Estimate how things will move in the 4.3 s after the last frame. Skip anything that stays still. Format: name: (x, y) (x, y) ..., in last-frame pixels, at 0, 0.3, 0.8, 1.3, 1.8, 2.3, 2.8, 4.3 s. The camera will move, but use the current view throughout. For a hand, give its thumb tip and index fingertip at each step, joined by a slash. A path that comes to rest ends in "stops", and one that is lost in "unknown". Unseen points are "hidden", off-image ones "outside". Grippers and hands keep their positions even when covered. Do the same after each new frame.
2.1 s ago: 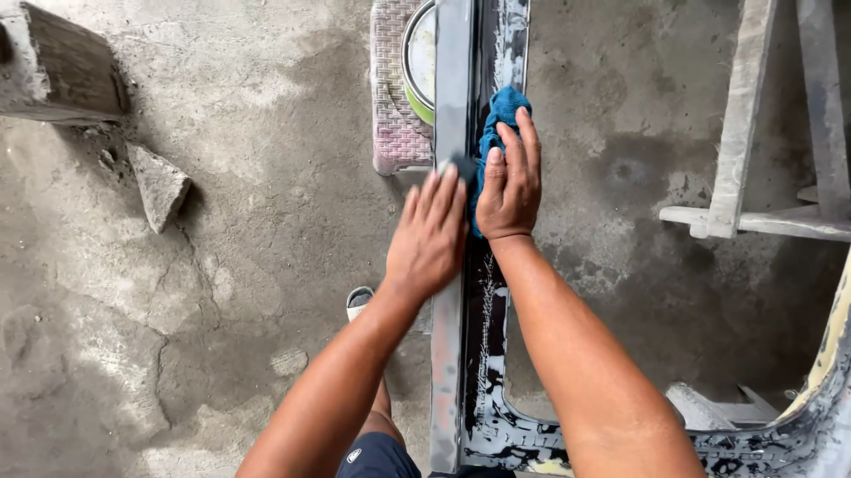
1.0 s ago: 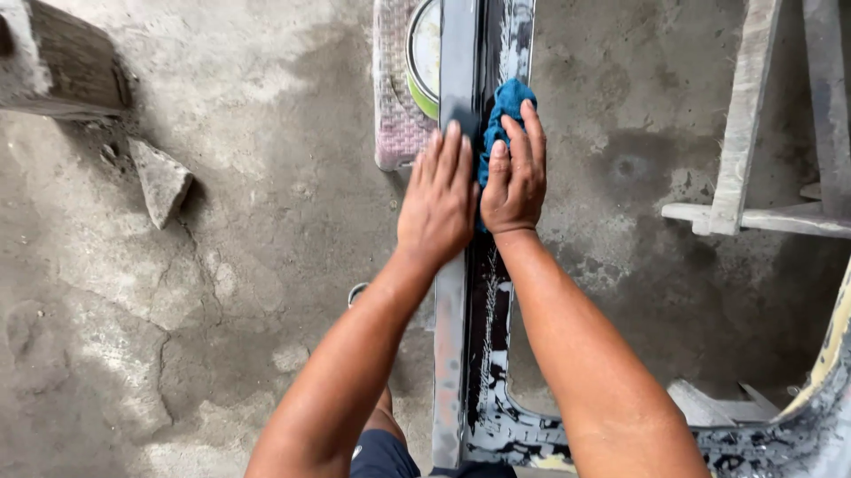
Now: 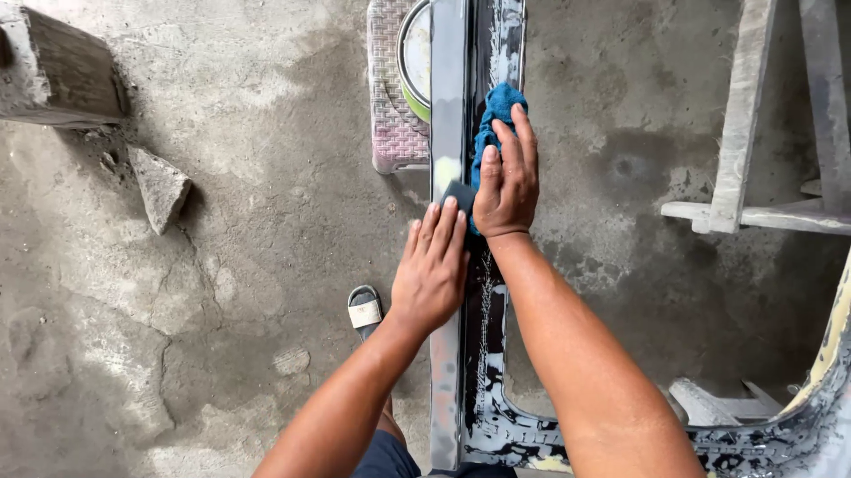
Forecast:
dark gray folded sandpaper: (457, 197) (456, 102) (465, 121) (442, 112) (441, 111) (446, 136) (449, 154) (454, 199)
left hand: (464, 245)/(459, 204) (469, 162)/(456, 119) (467, 185)/(464, 138) (455, 170)/(441, 127) (453, 168)/(439, 128) (457, 190)/(445, 147) (462, 214)/(452, 170) (460, 253)/(455, 211)

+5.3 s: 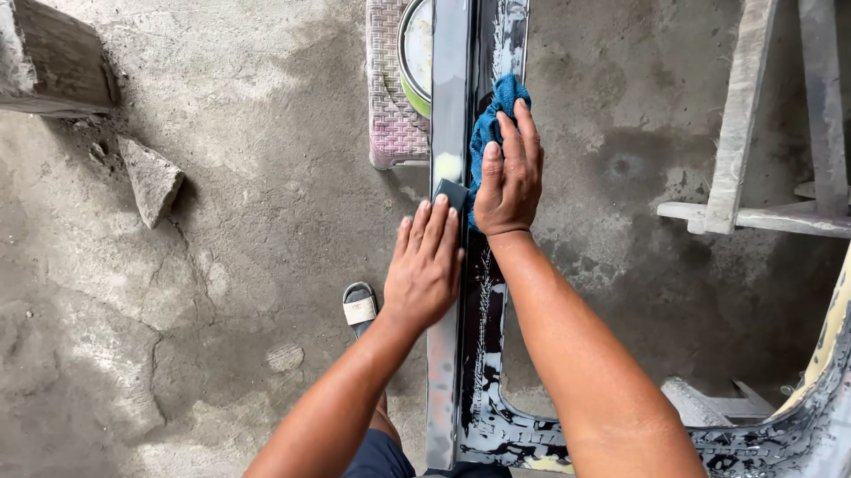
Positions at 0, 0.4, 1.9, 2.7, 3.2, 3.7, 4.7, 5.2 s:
dark gray folded sandpaper: (451, 194) (440, 186) (460, 187) (446, 280) (415, 369) (301, 347) outside outside
blue rag: (497, 112) (497, 112) (496, 111) (473, 115) (467, 271) (477, 352) (456, 50) (492, 27)
left hand: (461, 242)/(449, 200) (453, 238)/(441, 197) (465, 245)/(460, 203) (443, 325)/(443, 293) (394, 415)/(410, 381) (275, 393)/(292, 359) (264, 17)/outside outside
right hand: (495, 144)/(501, 114) (493, 144)/(502, 114) (495, 145)/(500, 114) (439, 191)/(443, 143) (454, 328)/(441, 294) (455, 377)/(466, 355) (416, 106)/(438, 57) outside/(463, 16)

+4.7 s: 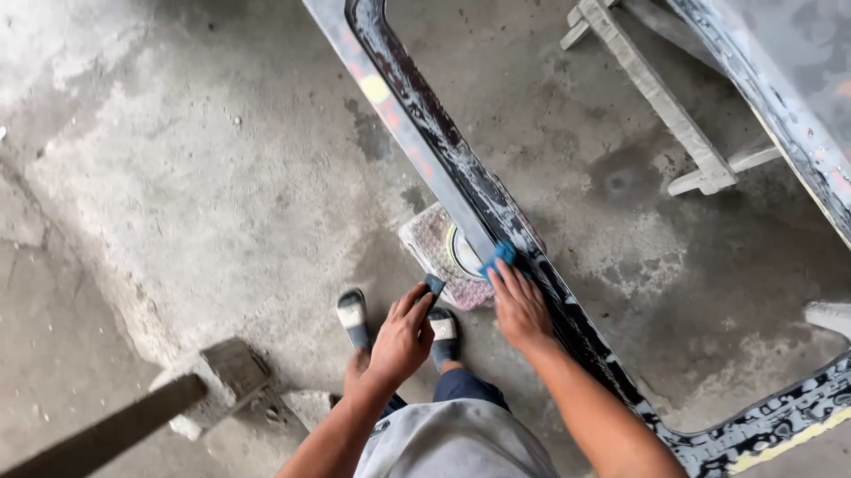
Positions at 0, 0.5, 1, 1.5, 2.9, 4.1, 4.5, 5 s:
dark gray folded sandpaper: (433, 285) (299, 143) (235, 81) (280, 46) (393, 94) (395, 89) (399, 101) (400, 99)
blue rag: (499, 258) (510, 238) (378, 49) (401, 93) (461, 144) (445, 125) (427, 98) (425, 100)
left hand: (424, 323)/(428, 294) (269, 182)/(289, 156) (217, 103)/(233, 82) (263, 68)/(276, 45) (373, 125)/(384, 79) (374, 140)/(386, 89) (375, 146)/(390, 95) (370, 148)/(391, 102)
right hand: (497, 297)/(493, 268) (442, 255)/(490, 240) (312, 78)/(359, 49) (367, 131)/(394, 108) (453, 146)/(475, 137) (432, 127)/(459, 116) (403, 118)/(429, 92) (403, 117)/(430, 92)

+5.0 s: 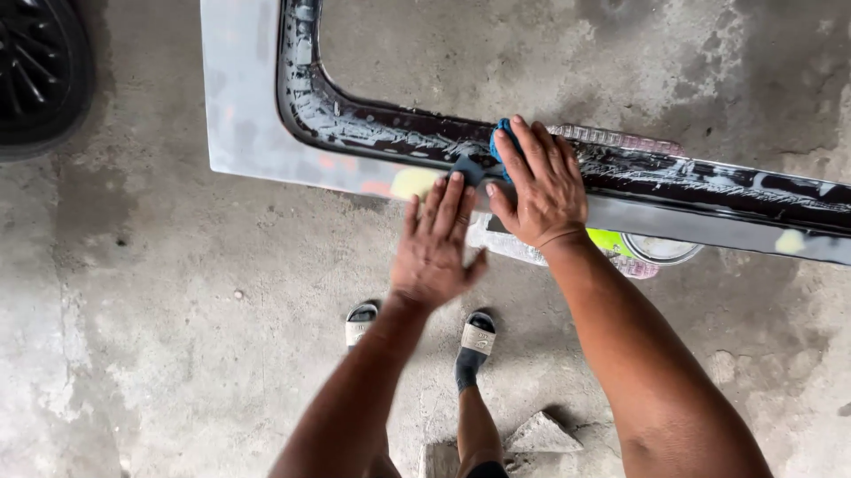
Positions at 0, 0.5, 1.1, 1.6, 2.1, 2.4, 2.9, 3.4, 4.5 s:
dark gray folded sandpaper: (465, 170) (387, 145) (421, 163) (421, 158) (337, 141) (455, 166) (455, 170) (417, 156) (339, 146)
left hand: (484, 251)/(464, 184) (427, 220)/(390, 155) (463, 245)/(423, 175) (437, 240)/(413, 168) (391, 212)/(342, 151) (477, 256)/(445, 180) (462, 250)/(440, 175) (432, 238)/(399, 165) (409, 214)/(355, 156)

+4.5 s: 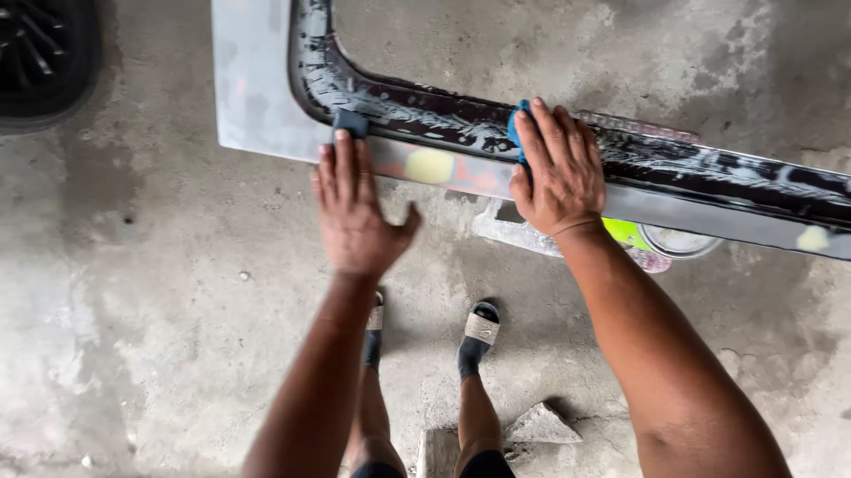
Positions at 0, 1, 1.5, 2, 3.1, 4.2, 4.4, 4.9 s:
dark gray folded sandpaper: (350, 125) (350, 142) (369, 151) (380, 144) (480, 153) (412, 132) (269, 99) (234, 103)
blue rag: (517, 129) (519, 129) (516, 127) (516, 128) (518, 125) (517, 127) (524, 129) (287, 69)
left hand: (419, 198)/(366, 136) (405, 213)/(347, 156) (432, 218)/(386, 163) (432, 207)/(374, 153) (486, 246)/(470, 169) (441, 219)/(415, 143) (335, 183)/(274, 112) (281, 189)/(241, 117)
right hand: (518, 169)/(523, 113) (519, 168)/(525, 112) (518, 168)/(524, 109) (515, 168)/(522, 112) (520, 168)/(526, 109) (520, 169)/(526, 111) (518, 161)/(533, 112) (292, 126)/(282, 73)

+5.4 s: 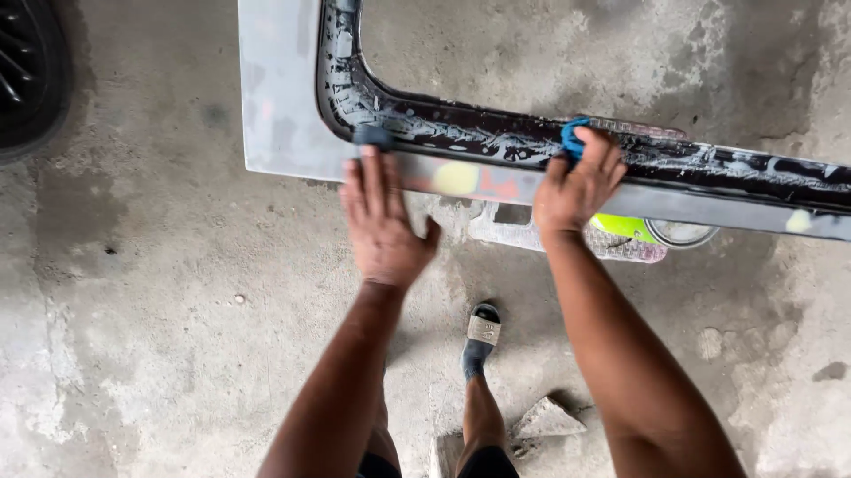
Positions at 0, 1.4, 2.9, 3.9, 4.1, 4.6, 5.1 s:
dark gray folded sandpaper: (372, 138) (310, 57) outside (260, 2) (270, 122) (259, 117) (262, 124)
blue rag: (573, 137) (358, 98) stops
left hand: (429, 214)/(387, 153) (353, 153)/(310, 76) (331, 85)/(312, 3) (315, 123)/(269, 40) (309, 204)/(267, 140) (302, 200)/(258, 135) (301, 209)/(257, 146)
right hand: (564, 159)/(579, 132) (361, 137)/(358, 91) stops

